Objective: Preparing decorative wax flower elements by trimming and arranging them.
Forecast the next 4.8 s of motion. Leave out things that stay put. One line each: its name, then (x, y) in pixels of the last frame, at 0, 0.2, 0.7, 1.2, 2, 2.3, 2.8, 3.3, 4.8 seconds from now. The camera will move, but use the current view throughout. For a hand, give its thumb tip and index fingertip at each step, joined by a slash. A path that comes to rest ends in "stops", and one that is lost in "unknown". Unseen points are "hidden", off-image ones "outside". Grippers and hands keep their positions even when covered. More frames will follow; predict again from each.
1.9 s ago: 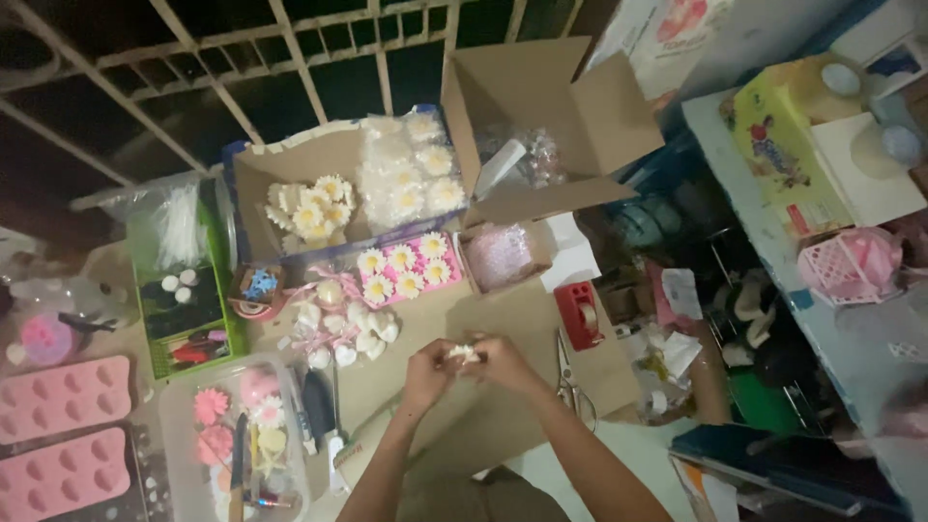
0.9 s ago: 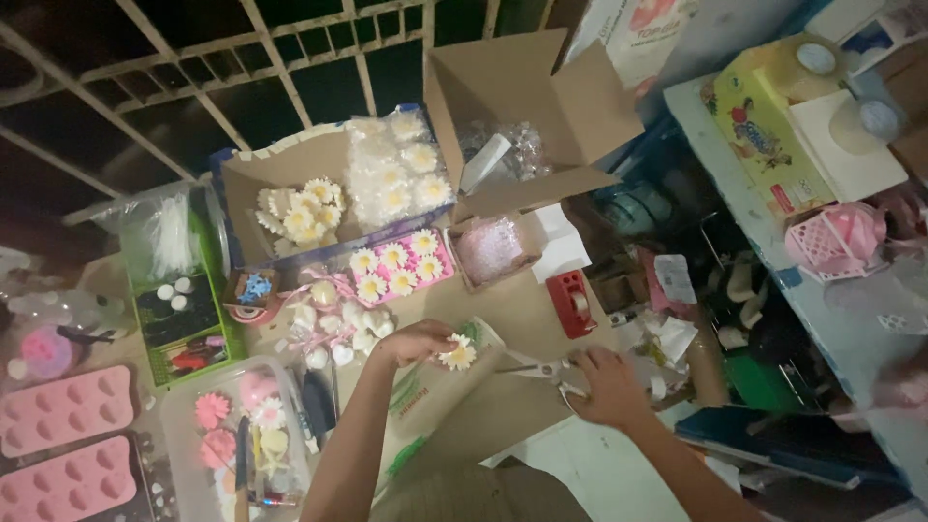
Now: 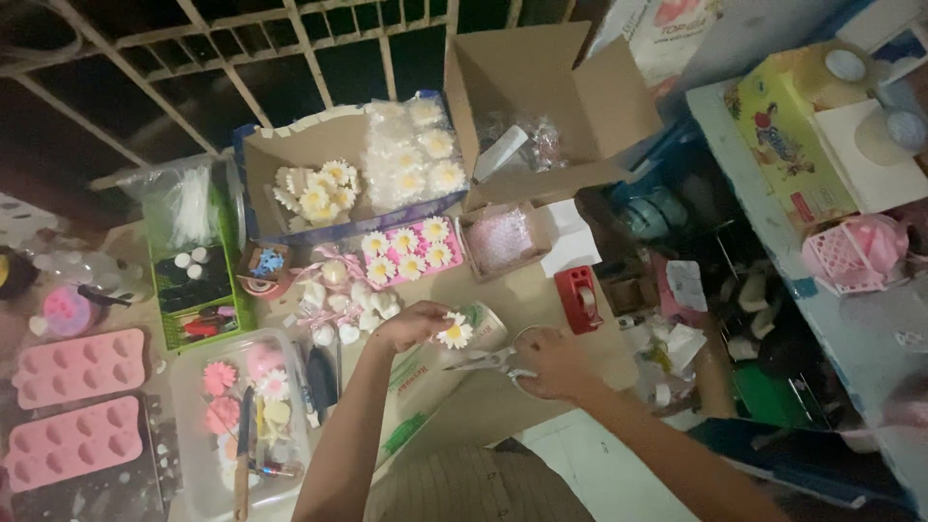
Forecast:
white wax daisy with yellow center: (455, 332) (452, 327) (442, 275) (512, 292) (606, 379) (694, 439) outside outside outside
metal scissors: (494, 361) (485, 366) (508, 378) (545, 364) outside stops
left hand: (453, 320)/(451, 312) (448, 316)/(446, 310) (430, 269)/(435, 272) (505, 294)/(508, 281) (597, 376)/(610, 372) (704, 446)/(712, 430) outside outside outside
right hand: (520, 383)/(516, 348) (502, 388)/(506, 362) (507, 390)/(514, 372) (533, 372)/(545, 373) (647, 394)/(646, 395) (702, 438)/(697, 427) outside/(767, 521) outside outside

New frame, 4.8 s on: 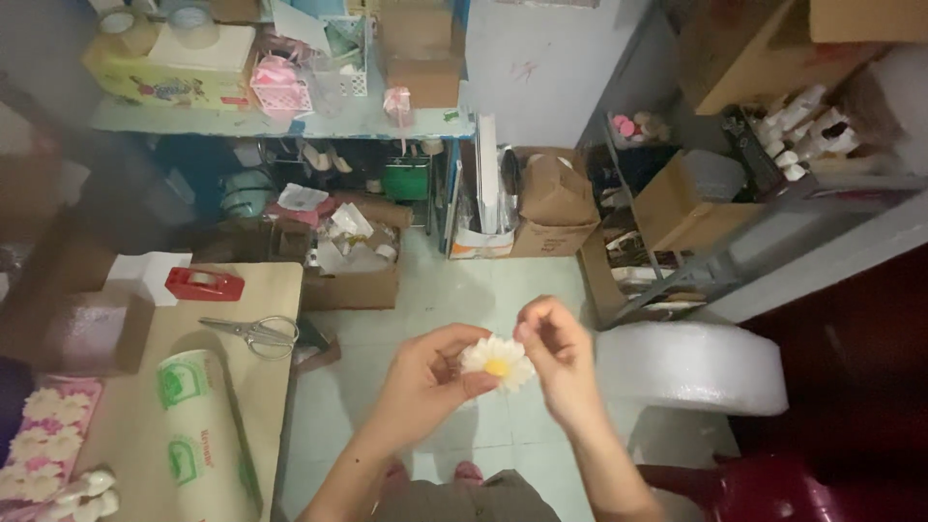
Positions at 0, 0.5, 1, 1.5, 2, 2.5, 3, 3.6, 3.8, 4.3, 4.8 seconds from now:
white wax daisy with yellow center: (497, 364) (485, 361) (492, 367) (502, 356) (500, 325) (491, 340) (494, 352) (492, 370) (492, 370) (472, 351) (468, 374)
left hand: (493, 383)/(492, 343) (484, 376)/(469, 326) (487, 381)/(483, 338) (508, 380)/(495, 297) (499, 343)/(442, 284) (499, 357)/(440, 288) (496, 368)/(469, 300) (493, 391)/(498, 348) (498, 390)/(493, 354) (478, 369)/(469, 337) (470, 395)/(464, 358)
right hand: (519, 328)/(526, 334) (487, 341)/(470, 341) (485, 346)/(476, 358) (517, 362)/(523, 352) (510, 340)/(540, 290) (499, 309)/(499, 302) (500, 314)/(497, 313) (484, 344)/(467, 350) (482, 349)/(466, 358) (524, 358)/(511, 337) (551, 317)/(550, 307)

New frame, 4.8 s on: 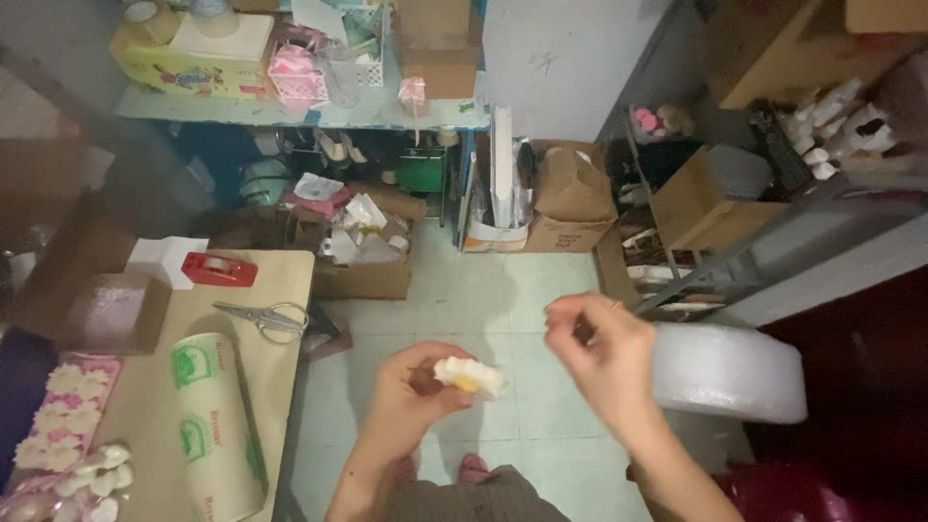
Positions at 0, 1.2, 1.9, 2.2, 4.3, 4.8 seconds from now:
white wax daisy with yellow center: (468, 377) (483, 383) (484, 392) (449, 410) outside hidden
left hand: (470, 399)/(465, 361) (483, 400)/(479, 367) (488, 405)/(486, 354) (450, 431)/(457, 394) (10, 455)/outside outside/(1, 462)
right hand: (555, 322)/(555, 312) (504, 351)/(507, 356) (496, 381)/(474, 373) (456, 397)/(442, 404) unknown

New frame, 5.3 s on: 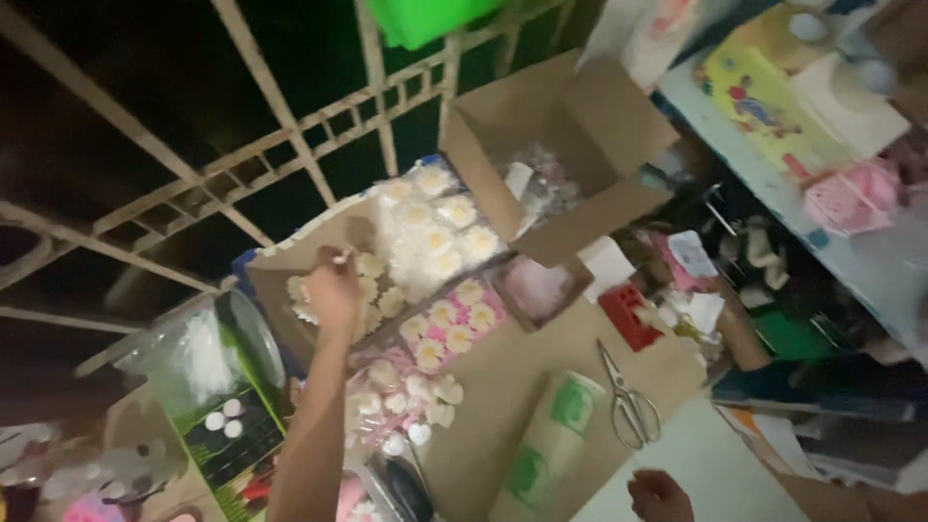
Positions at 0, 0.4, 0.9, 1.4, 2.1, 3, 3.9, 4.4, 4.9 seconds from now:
cling film roll with green print: (548, 452) (548, 452) (549, 453) (562, 424) (547, 432) (552, 421) (557, 419) (552, 416) (555, 444)
left hand: (350, 255)/(338, 256) (415, 515)/outside outside (479, 489)/(453, 475) (498, 493)/(476, 493) (496, 487)/(473, 479) (491, 468)/(493, 460) (493, 450)/(493, 443) (504, 467)/(507, 457)
right hand: (636, 486)/(636, 477) (608, 369)/(609, 362) (588, 359)/(589, 338) (639, 366)/(624, 361) (606, 382)/(614, 354) (506, 439)/(505, 431) (518, 439)/(518, 432) (568, 428)/(519, 381) (507, 368)/(495, 352)

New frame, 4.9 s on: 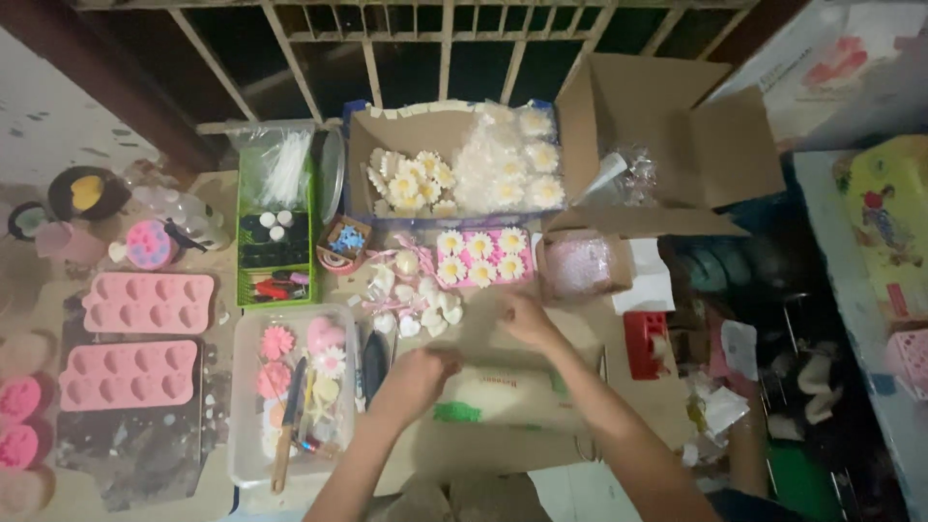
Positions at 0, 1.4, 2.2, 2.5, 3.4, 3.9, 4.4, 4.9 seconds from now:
white wax daisy with yellow center: (483, 271) (463, 337) (447, 363) (451, 365) (434, 364) (448, 362) stops
metal scissors: (600, 380) (600, 380) (600, 380) (600, 380) (600, 380) (612, 445) (525, 471) (544, 427)
left hand: (449, 372)/(456, 367) (449, 359)/(449, 355) (439, 330)/(444, 327) (451, 349)/(450, 328) (439, 357)/(436, 355) (451, 355)/(457, 355) stops
right hand: (499, 322)/(498, 305) (469, 330)/(462, 315) (457, 381)/(441, 351) (455, 379)/(447, 351) (595, 400)/(600, 393) (600, 470)/(612, 468) (539, 458)/(501, 472) (533, 447)/(552, 431)

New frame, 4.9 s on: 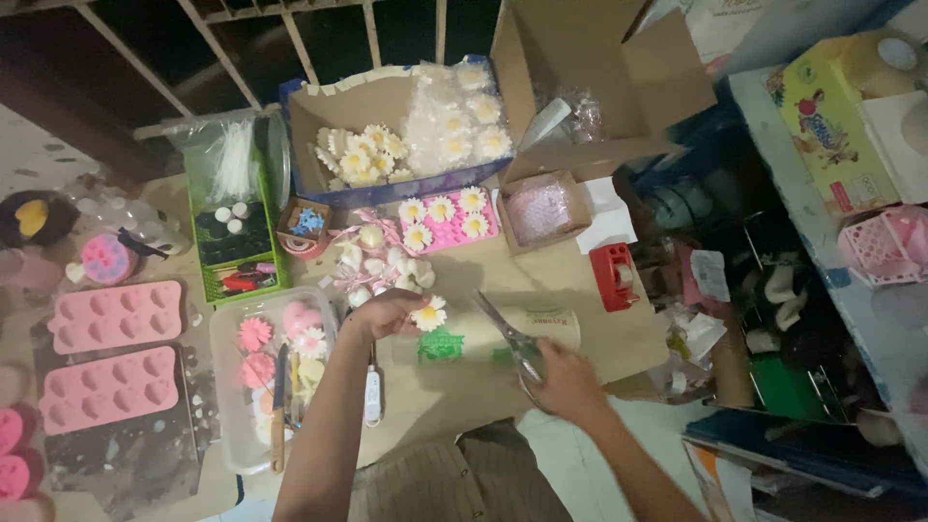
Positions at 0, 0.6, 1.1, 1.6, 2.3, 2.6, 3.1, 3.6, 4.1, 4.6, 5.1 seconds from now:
white wax daisy with yellow center: (429, 313) (432, 308) (430, 294) (446, 268) (535, 280) (574, 292) (630, 331) (625, 377) (606, 332) (611, 310) (605, 312)
metal scissors: (516, 344) (498, 347) (445, 352) (582, 355) (617, 373) stops
left hand: (427, 298)/(431, 302) (432, 294)/(434, 298) (430, 279)/(435, 285) (437, 263)/(437, 255) (526, 274)/(528, 259) (565, 269)/(574, 271) (641, 307)/(639, 303) (609, 348)/(633, 344) (606, 330)/(603, 305) (616, 318)/(606, 286) (611, 324)/(602, 285)
right hand: (512, 369)/(529, 354) (516, 368)/(522, 338) (455, 377)/(467, 342) (568, 369)/(591, 379) (553, 329)/(554, 307) (593, 315)/(601, 318) (633, 315)/(644, 288) (655, 374)/(659, 348) (682, 330)/(681, 297) (641, 330)/(650, 322) (656, 307)/(662, 311)

